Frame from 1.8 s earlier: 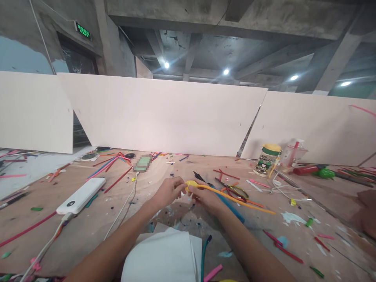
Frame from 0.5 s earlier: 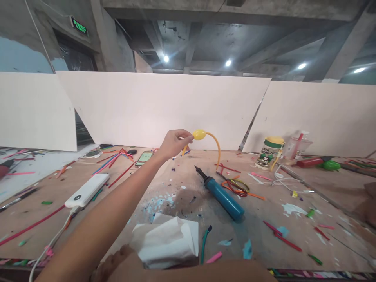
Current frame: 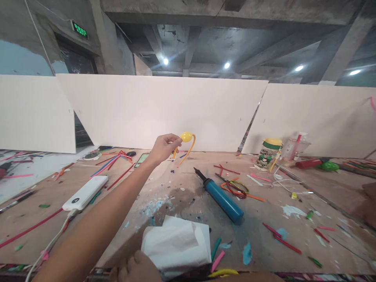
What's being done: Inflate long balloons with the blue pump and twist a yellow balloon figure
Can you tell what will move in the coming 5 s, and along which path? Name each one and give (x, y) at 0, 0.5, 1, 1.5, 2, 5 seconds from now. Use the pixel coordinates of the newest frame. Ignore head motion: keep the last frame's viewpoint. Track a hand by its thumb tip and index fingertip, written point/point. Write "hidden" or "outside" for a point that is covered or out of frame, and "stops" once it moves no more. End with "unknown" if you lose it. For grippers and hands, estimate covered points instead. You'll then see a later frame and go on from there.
yellow long balloon: (189, 138) (175, 119) (158, 119) (156, 122) (178, 155) (174, 151)
blue hand pump: (222, 197) (222, 197) (222, 197) (222, 197) hidden (207, 182)
left hand: (183, 140)/(182, 143) (167, 125)/(168, 129) (162, 119)/(164, 116) (160, 120)/(161, 120) (174, 161)/(172, 162) unknown

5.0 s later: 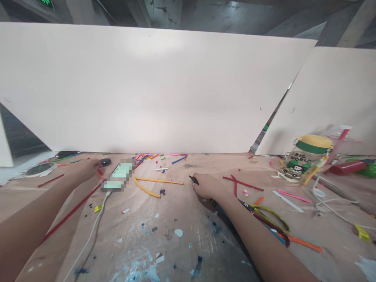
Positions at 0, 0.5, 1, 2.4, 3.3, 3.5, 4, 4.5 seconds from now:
blue hand pump: (219, 211) (204, 210) (194, 204) (184, 211) stops
pink long balloon: hidden (167, 143) (173, 130) (183, 134) (187, 133) stops
right hand: (195, 184)/(194, 183) (179, 150)/(176, 154) (172, 149)/(173, 155) (189, 138)/(195, 137) (201, 144)/(202, 151) (201, 145)/(202, 151) (198, 146)/(202, 150) (195, 146)/(204, 149)

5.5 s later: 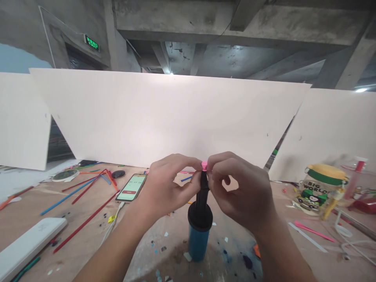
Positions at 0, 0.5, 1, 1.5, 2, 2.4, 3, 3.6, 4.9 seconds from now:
pink long balloon: (204, 165) (206, 155) (206, 153) (207, 155) (203, 157) (203, 158) (203, 160) (202, 169) (211, 174)
left hand: (197, 172)/(203, 171) (197, 173)/(204, 172) (194, 173)/(200, 175) (192, 175)/(202, 180) (194, 174)/(198, 181) (190, 174)/(198, 181) (190, 178)/(199, 183) (190, 179)/(203, 181) (206, 166)/(211, 171)
right hand: (216, 180)/(218, 184) (217, 181)/(221, 186) (215, 180)/(217, 187) (213, 180)/(219, 194) (211, 181)/(215, 197) (213, 180)/(215, 194) (215, 183)/(216, 196) (214, 183)/(217, 200) (214, 152)/(208, 151)

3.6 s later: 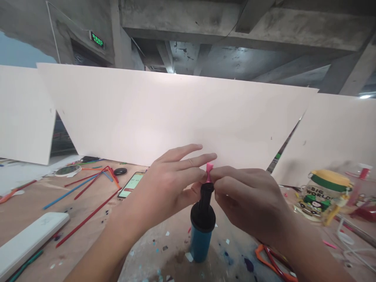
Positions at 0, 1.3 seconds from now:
pink long balloon: (209, 169) (217, 175)
left hand: (196, 179)/(209, 181) (213, 167)/(217, 172)
right hand: (221, 184)/(224, 201) (220, 153)/(214, 152)

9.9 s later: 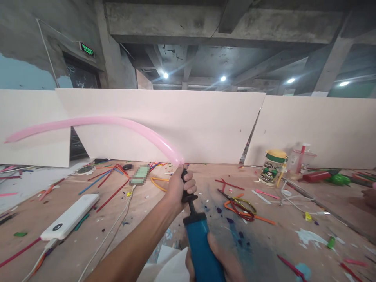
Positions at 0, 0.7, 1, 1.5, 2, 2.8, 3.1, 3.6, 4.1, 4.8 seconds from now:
yellow long balloon: (156, 180) (156, 180) (156, 180) (156, 180) (156, 180) (156, 180) (156, 180) (182, 176) (178, 182) (178, 184)
blue hand pump: (200, 243) (218, 225) (223, 220) (223, 226) (224, 227) (221, 206) (215, 205) (215, 223) (214, 230) (213, 231)
pink long balloon: (103, 120) (17, 105) (17, 105) hidden hidden hidden hidden hidden hidden hidden
left hand: (183, 164)/(186, 169) (174, 158)/(171, 162) (169, 189)/(163, 198) (167, 193)/(162, 205) (167, 193)/(162, 205) (166, 193)/(167, 194) (170, 189)/(168, 192) (184, 164)/(184, 165) (181, 162)/(182, 162) (185, 165)/(185, 164)

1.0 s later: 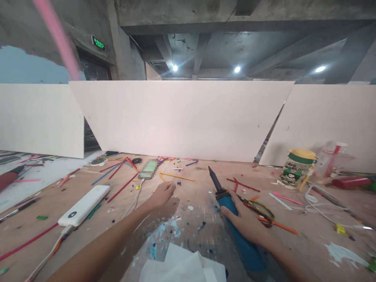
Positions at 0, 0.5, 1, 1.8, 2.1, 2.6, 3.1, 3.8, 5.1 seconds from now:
yellow long balloon: (169, 175) (169, 175) (169, 175) (169, 175) (169, 175) (193, 176) (189, 182) (188, 185) (209, 160)
blue hand pump: (236, 226) (236, 232) (237, 233) (233, 209) (227, 209) (229, 230) (229, 238) (228, 239) (204, 215)
left hand: (178, 187)/(172, 197) (176, 191)/(170, 202) (176, 191)/(170, 203) (174, 190)/(176, 191) (178, 186)/(176, 189) (195, 162)/(195, 164) (192, 160)/(192, 160) (196, 164)/(196, 162) (214, 167)/(206, 164)
right hand: (224, 207)/(226, 190) (224, 210)/(224, 196) (224, 210)/(224, 197) (221, 197)/(220, 184) (217, 195)/(215, 182) (216, 212)/(215, 191) (218, 230)/(214, 202) (216, 230)/(214, 203) (219, 173)/(217, 175)

